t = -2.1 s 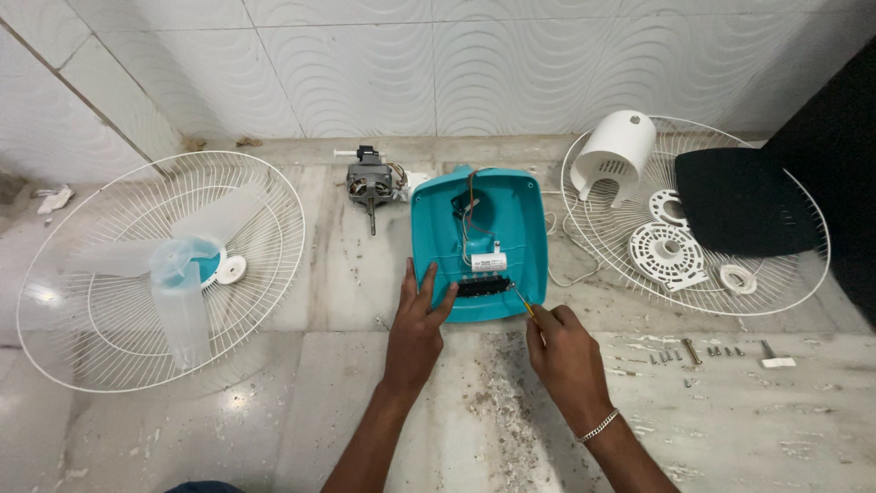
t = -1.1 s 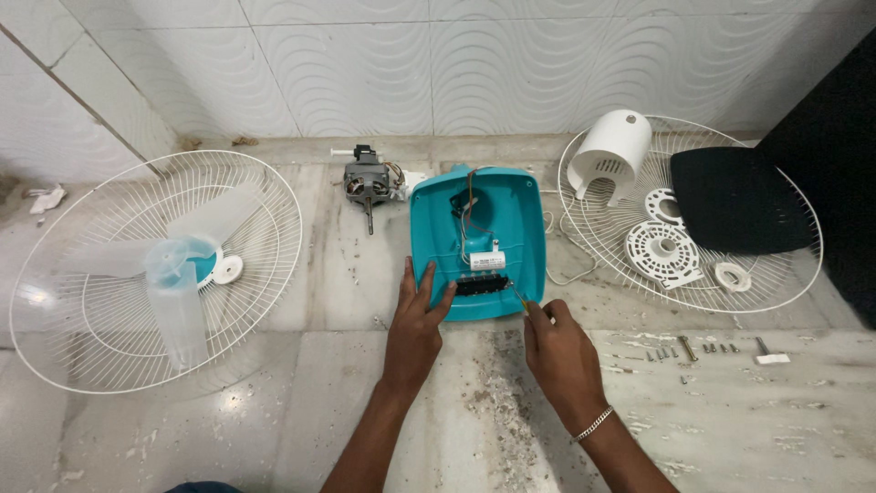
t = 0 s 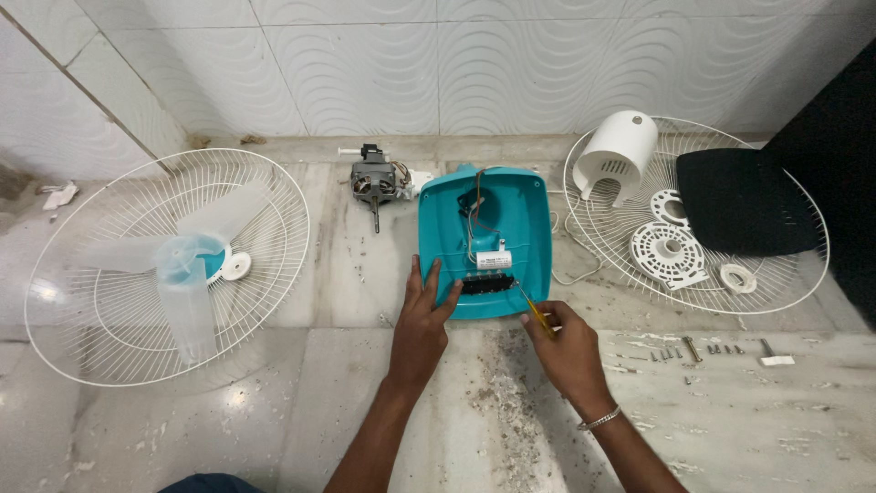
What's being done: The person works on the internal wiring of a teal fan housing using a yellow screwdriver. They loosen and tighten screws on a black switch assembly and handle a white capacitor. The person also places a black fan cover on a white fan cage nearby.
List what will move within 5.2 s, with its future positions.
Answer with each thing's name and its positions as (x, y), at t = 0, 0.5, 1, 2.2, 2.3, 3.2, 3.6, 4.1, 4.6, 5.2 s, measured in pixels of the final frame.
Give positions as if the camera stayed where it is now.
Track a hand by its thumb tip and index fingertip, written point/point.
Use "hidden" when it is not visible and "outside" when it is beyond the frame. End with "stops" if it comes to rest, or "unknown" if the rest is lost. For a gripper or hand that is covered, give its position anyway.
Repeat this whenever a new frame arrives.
yellow screwdriver: (541, 318) (544, 317) (539, 317) (553, 312) (584, 301) (576, 354) stops
left hand: (430, 310)/(462, 282) (431, 309)/(463, 282) (432, 308)/(465, 282) (432, 306)/(464, 279) (430, 309)/(461, 281) (438, 306)/(461, 278) (455, 308)/(469, 284) (469, 310)/(475, 287) stops
right hand: (526, 316)/(537, 309) (537, 315)/(539, 300) (532, 312)/(525, 318) (553, 310)/(549, 316) (583, 304)/(585, 303) (547, 305)/(556, 301) (514, 283)/(522, 289) (515, 283)/(522, 287) (511, 295)/(518, 289) (521, 301)/(518, 285)

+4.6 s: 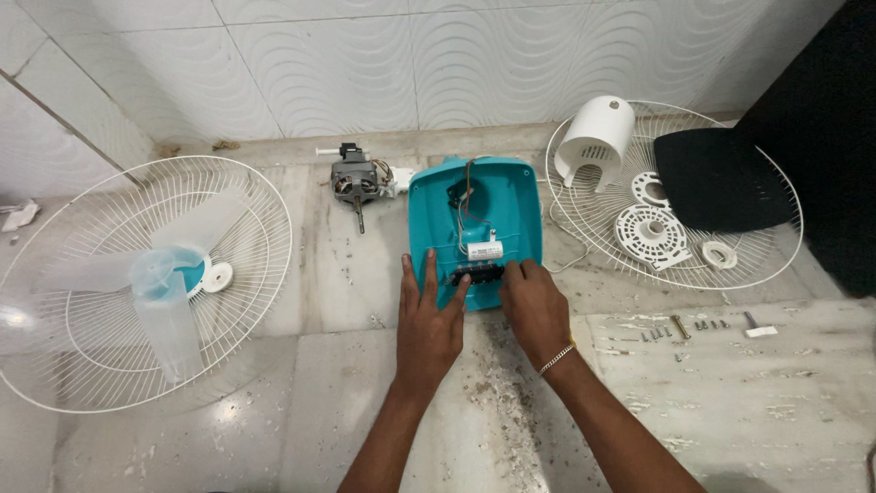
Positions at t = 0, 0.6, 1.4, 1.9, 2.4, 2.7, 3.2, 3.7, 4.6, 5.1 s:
small metal screw: (506, 273) (508, 272) (508, 272) (506, 269) (549, 285) (654, 297) (691, 307) (673, 332) (684, 356) (686, 356)
left hand: (462, 303)/(470, 280) (462, 302)/(470, 279) (459, 302)/(468, 277) (459, 303)/(468, 276) (466, 306)/(468, 265) (459, 314)/(426, 261) (441, 315)/(408, 273) (441, 313)/(413, 274) (432, 310)/(412, 274) (432, 309)/(412, 273)
right hand: (505, 286)/(512, 279) (515, 291)/(511, 275) (510, 269)/(509, 279) (508, 281)/(510, 273) (557, 287)/(556, 272) (667, 298)/(660, 290) (699, 303)/(698, 298) (672, 340)/(677, 333) (685, 360)/(689, 357) (687, 357)/(692, 354)

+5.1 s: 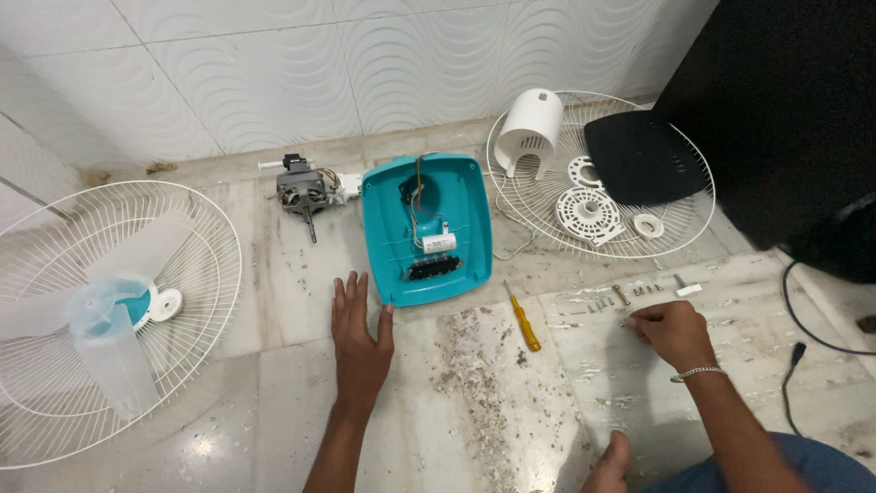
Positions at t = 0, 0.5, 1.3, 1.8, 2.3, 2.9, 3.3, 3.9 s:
black switch assembly with white buttons: (433, 267) (433, 267) (433, 267) (436, 267) (436, 268) (438, 277) (448, 281) (442, 312)
left hand: (388, 308)/(363, 275) (383, 310)/(356, 278) (387, 305)/(373, 279) (418, 286)/(399, 261) (420, 288)/(407, 266) (423, 294)/(415, 272) (425, 312)/(418, 291) (417, 337)/(412, 315)
right hand: (630, 323)/(634, 320) (544, 301)/(551, 299) (481, 271)/(484, 261) (456, 264)/(467, 252) (462, 267)/(462, 256) (467, 274)/(465, 270) (481, 281)/(478, 276) (474, 313)/(481, 279)

